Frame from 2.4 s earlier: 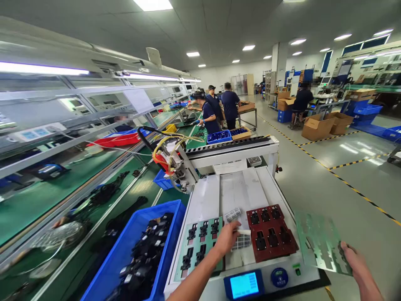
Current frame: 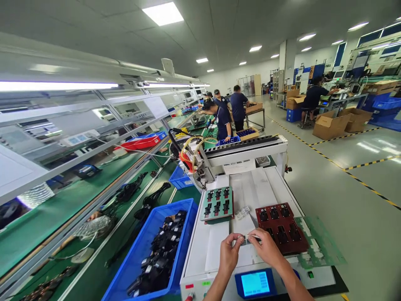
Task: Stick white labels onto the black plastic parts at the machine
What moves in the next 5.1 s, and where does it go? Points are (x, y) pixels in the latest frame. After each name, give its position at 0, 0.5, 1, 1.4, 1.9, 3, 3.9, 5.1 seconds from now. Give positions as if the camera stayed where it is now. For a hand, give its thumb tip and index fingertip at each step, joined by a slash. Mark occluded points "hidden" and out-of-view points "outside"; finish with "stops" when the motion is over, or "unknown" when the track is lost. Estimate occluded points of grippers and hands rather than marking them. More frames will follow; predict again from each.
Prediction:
large sheet of white labels: (246, 234) (245, 236) (243, 237) (245, 236) (242, 239) (242, 247) (252, 292) (252, 292)
black plastic part: (269, 234) (269, 234) (269, 234) (269, 234) (269, 234) (269, 234) hidden (249, 262)
right hand: (249, 236)/(247, 240) (250, 238)/(246, 240) (252, 235)/(251, 222) (253, 233)/(253, 220) (252, 240)/(249, 227) (252, 235)/(253, 218) (269, 234)/(271, 219) (263, 255)/(273, 225)

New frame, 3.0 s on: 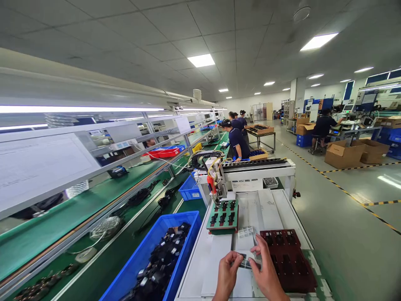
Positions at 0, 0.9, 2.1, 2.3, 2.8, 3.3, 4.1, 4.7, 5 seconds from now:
large sheet of white labels: (247, 258) (250, 300) stops
black plastic part: (274, 264) hidden (251, 282) (250, 283) (252, 281) (253, 279) (252, 278) (243, 277) (243, 288)
right hand: (256, 256)/(257, 237) (273, 258)/(276, 242) (265, 274)/(277, 246) (269, 272)/(282, 244) (261, 279)/(275, 242) (262, 276)/(275, 241) (262, 278)/(276, 244) (278, 265)/(287, 244) (285, 256)/(295, 238)

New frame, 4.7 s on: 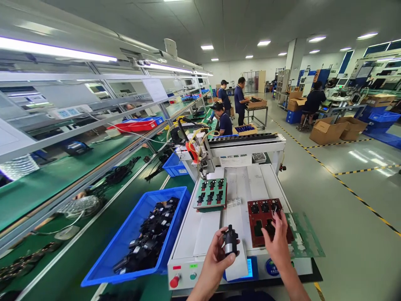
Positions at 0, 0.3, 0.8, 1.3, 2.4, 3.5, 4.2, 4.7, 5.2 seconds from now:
black plastic part: (231, 242) (230, 249) (236, 257) (223, 253) (221, 254) (154, 214) hidden hidden hidden
black plastic part: (270, 228) (274, 227) (245, 247) (235, 245) (232, 245) (162, 214) hidden hidden hidden
black plastic part: (282, 227) (282, 227) (282, 227) (282, 227) (282, 227) (282, 225) (237, 245) (231, 241) (232, 239)
left hand: (233, 251)/(229, 230) (236, 246)/(229, 244) (242, 265)/(251, 244) (235, 260)/(228, 235) (232, 260)/(227, 237) (157, 215)/(161, 214) (236, 261)/(237, 232) (236, 254)/(231, 232) (236, 252)/(230, 231)
right hand: (263, 230)/(273, 213) (269, 223)/(280, 208) (254, 226)/(266, 204) (251, 245)/(261, 217) (237, 251)/(243, 227) (281, 223)/(292, 209) (252, 230)/(262, 210) (237, 242)/(248, 218) (237, 242)/(251, 218)

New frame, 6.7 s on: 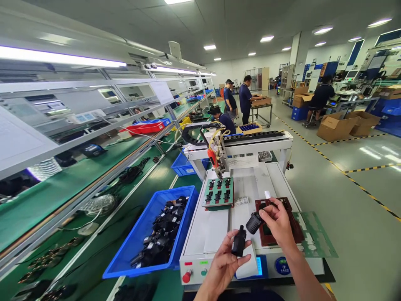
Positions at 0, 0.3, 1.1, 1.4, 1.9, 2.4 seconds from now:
black plastic part: (239, 242) (241, 243) (243, 234) (248, 244) (247, 239) (236, 243)
black plastic part: (254, 222) (251, 235) (253, 237) (256, 246) (254, 246) (247, 245)
left hand: (237, 257)/(237, 233) (245, 255)/(244, 242) (253, 236)/(248, 228) (259, 253)/(254, 237) (257, 260)/(256, 239) (254, 267)/(243, 231)
right hand: (262, 209)/(268, 199) (261, 222)/(261, 209) (260, 220)/(260, 213) (267, 226)/(268, 218) (266, 264)/(263, 247) (249, 252)/(255, 221)

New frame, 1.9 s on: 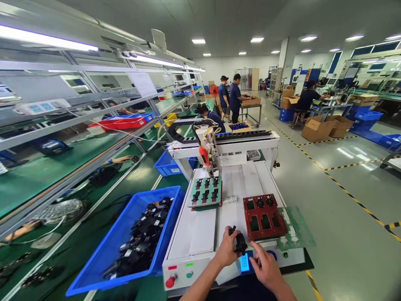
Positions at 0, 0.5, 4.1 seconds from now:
black plastic part: (234, 237) (223, 241) hidden
left hand: (244, 256)/(243, 236) (240, 263)/(230, 229) (225, 254)/(224, 247)
right hand: (252, 259)/(250, 243) (235, 248)/(242, 218) (239, 254)/(239, 259)

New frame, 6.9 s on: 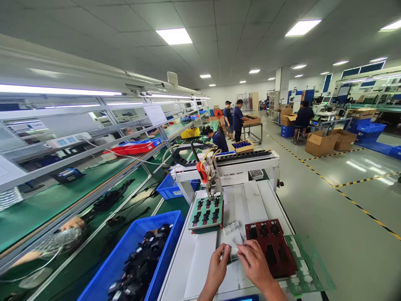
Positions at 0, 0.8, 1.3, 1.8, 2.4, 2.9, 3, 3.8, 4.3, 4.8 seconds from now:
large sheet of white labels: (239, 255) (243, 300) stops
black plastic part: (264, 230) (246, 253) (241, 265) (233, 267) (233, 261) (233, 261) (233, 262) (181, 256) hidden hidden
black plastic part: (275, 228) (275, 228) (275, 228) (275, 228) (275, 228) (275, 228) (275, 228) (276, 227) (277, 226) (235, 266)
left hand: (230, 246)/(231, 254) (243, 265)/(247, 253) (236, 278)/(247, 270) (228, 282)/(238, 260) (238, 276)/(230, 252) (237, 276)/(230, 253) (236, 276)/(229, 254) (187, 252)/(177, 256) (201, 248)/(200, 246) (231, 285)/(236, 252)
right hand: (244, 250)/(238, 241) (252, 230)/(265, 209) (248, 240)/(259, 217) (248, 244)/(255, 222) (237, 264)/(246, 233) stops

